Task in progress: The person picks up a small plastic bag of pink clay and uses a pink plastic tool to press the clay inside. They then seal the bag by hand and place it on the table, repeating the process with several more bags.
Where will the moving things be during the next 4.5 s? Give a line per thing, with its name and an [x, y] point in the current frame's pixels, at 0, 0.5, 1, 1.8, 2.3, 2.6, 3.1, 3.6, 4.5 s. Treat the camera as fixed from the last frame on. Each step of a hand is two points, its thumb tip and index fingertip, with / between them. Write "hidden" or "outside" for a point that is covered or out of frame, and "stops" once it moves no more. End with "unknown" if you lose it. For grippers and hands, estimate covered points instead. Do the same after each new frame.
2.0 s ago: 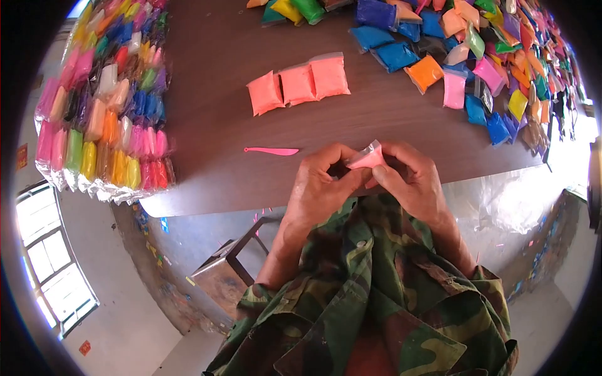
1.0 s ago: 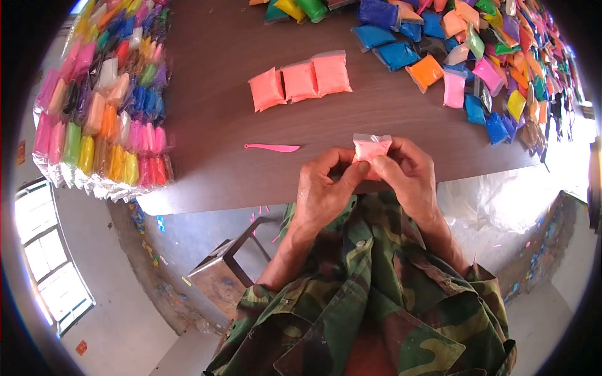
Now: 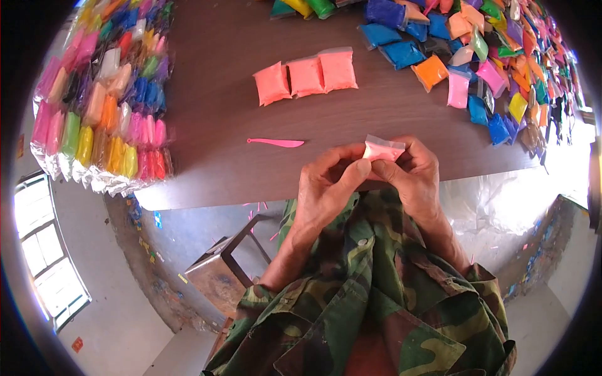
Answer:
small bag of pink clay: [382, 153] [374, 157] [376, 154] [382, 151] [379, 154] [375, 161] [369, 164] [383, 155] [371, 171]
left hand: [365, 161]/[366, 153] [364, 157]/[361, 158] [370, 159]/[366, 158] [372, 171]/[359, 140] [379, 164]/[371, 156] [367, 161]/[359, 157] [360, 157]/[359, 159] [317, 152]/[318, 152] [265, 144]/[266, 145]
right hand: [374, 162]/[379, 147] [375, 163]/[371, 153] [378, 155]/[372, 146] [394, 151]/[380, 140] [391, 146]/[377, 139] [380, 154]/[371, 146] [370, 163]/[363, 151] [390, 161]/[400, 130] [367, 117]/[367, 85]

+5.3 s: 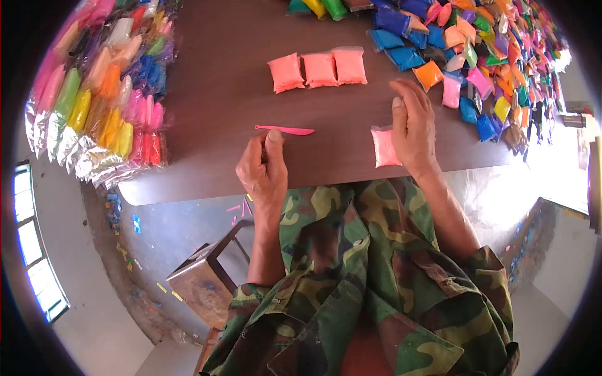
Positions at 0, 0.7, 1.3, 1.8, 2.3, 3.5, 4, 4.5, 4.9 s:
pink plastic tool: [285, 130] [285, 130] [285, 130] [285, 130] [285, 130] [336, 136] [378, 131] [389, 127] [398, 127]
left hand: [272, 131]/[274, 136] [275, 132]/[277, 136] [272, 135]/[274, 139] [277, 135]/[276, 137] [272, 133]/[272, 134] [330, 145]/[333, 137] [369, 138]/[370, 136] [381, 132]/[383, 128] [388, 131]/[391, 129]
right hand: [397, 100]/[394, 86] [385, 111]/[380, 91] [397, 101]/[392, 97] [395, 115]/[391, 93] [397, 106]/[394, 93] [393, 170]/[400, 141] [394, 169]/[398, 144] stops

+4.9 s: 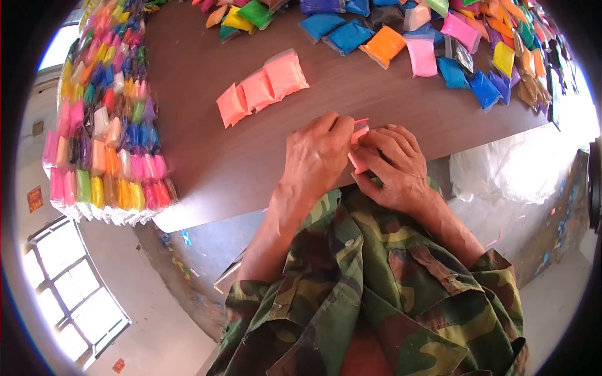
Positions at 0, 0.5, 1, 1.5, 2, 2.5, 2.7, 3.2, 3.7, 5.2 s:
small bag of pink clay: [358, 149] [353, 148] [360, 146] [368, 135] [364, 131] [367, 127] [364, 132] [365, 136] [363, 146] [354, 150]
pink plastic tool: [359, 121] [334, 127] [329, 134] [344, 135] [349, 123] [353, 111] [355, 107] [342, 132] hidden [331, 151]
left hand: [345, 131]/[347, 129] [326, 138]/[324, 135] [319, 143]/[318, 141] [338, 144]/[336, 135] [347, 145]/[349, 137] [357, 129]/[360, 123] [346, 116]/[348, 110] [333, 146]/[334, 139] [347, 161]/[350, 156] [324, 164]/[324, 160]
right hand: [363, 169]/[355, 151] [363, 170]/[356, 151] [366, 160]/[369, 141] [389, 133]/[392, 126] [371, 150]/[368, 135] [369, 147]/[368, 137] [369, 147]/[368, 137] [369, 152]/[368, 135] [373, 170]/[372, 147] [361, 156]/[363, 147]

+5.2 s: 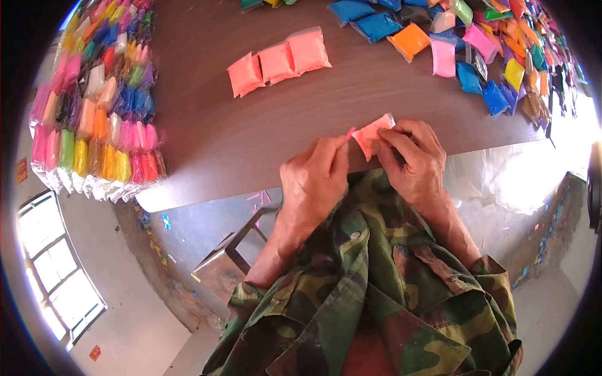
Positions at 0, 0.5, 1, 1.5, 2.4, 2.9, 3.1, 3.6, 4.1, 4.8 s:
pink plastic tool: [349, 133] [353, 139] [357, 140] [361, 141] [357, 123] [339, 125] [300, 126] [222, 133] stops
left hand: [340, 146]/[341, 142] [344, 150]/[347, 145] [348, 157]/[351, 152] [353, 150]/[353, 148] [348, 128]/[345, 127] [333, 132]/[329, 136] [355, 146]/[353, 148] [220, 140]/[220, 139] stops
right hand: [378, 143]/[383, 133] [381, 143]/[387, 138] [378, 142]/[388, 141] [376, 143]/[381, 133] [378, 147]/[382, 138] [378, 149]/[382, 143] [377, 151]/[380, 146] [379, 165]/[374, 142] [376, 173]/[365, 142] [371, 172]/[363, 143]

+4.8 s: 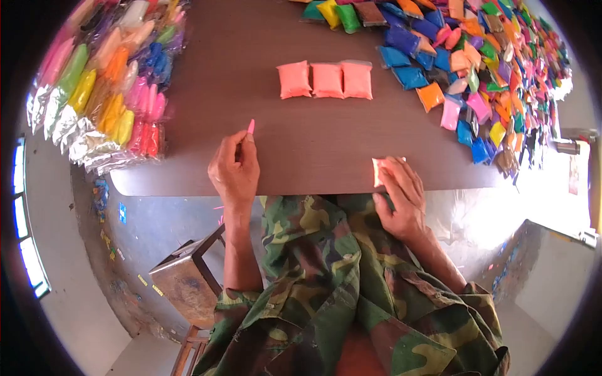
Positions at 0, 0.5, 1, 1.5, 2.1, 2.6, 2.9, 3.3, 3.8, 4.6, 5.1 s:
small bag of pink clay: [382, 172] [347, 153] [297, 122] [297, 120] stops
pink plastic tool: [250, 128] [249, 127] [249, 127] [250, 127] [241, 26] [242, 29] stops
small bag of pink clay: hidden hidden hidden outside outside outside outside outside [397, 82] [391, 132] [393, 135]
left hand: [247, 135]/[245, 133] [245, 135]/[242, 133] [244, 137]/[241, 136] [246, 134]/[242, 134] [236, 32]/[236, 34] [238, 33]/[238, 35] [237, 33]/[237, 35] [236, 32]/[237, 35] [233, 37]/[232, 39] stops
right hand: [382, 195]/[385, 168] [371, 166]/[355, 152] [315, 129]/[299, 114] [309, 141]/[299, 123] [328, 90]/[316, 73] outside outside outside [410, 84]/[406, 76] [388, 169]/[393, 137] [387, 172]/[393, 139]

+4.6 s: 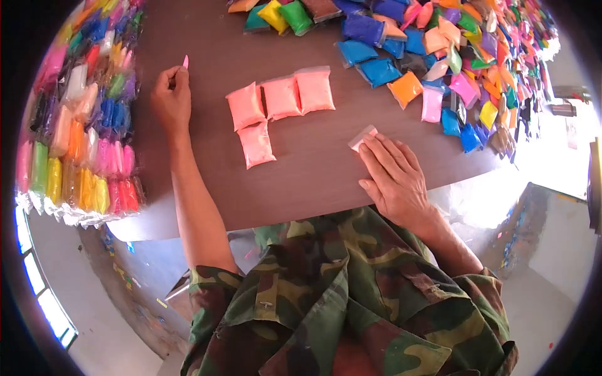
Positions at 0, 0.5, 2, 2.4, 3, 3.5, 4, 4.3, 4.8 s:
pink plastic tool: [185, 63] [186, 61] [187, 61] [186, 62] [187, 61] [186, 62] [157, 75] [341, 150] [359, 150]
small bag of pink clay: [364, 141] [367, 144] [378, 150] [375, 150] [380, 149] [378, 149] [377, 172] [371, 175] [371, 174]
left hand: [182, 68]/[180, 69] [183, 67]/[181, 70] [184, 67]/[183, 68] [182, 68]/[182, 68] [184, 67]/[182, 68] [183, 69]/[181, 71] [155, 80]/[157, 80] [331, 160]/[329, 156] [351, 154]/[346, 156]
right hand: [365, 182]/[366, 148] [364, 186]/[366, 149] [368, 187]/[377, 143] [363, 190]/[377, 144] [372, 195]/[379, 155] [368, 183]/[380, 140] [375, 196]/[375, 167] [375, 198]/[373, 179] [376, 199]/[376, 180]

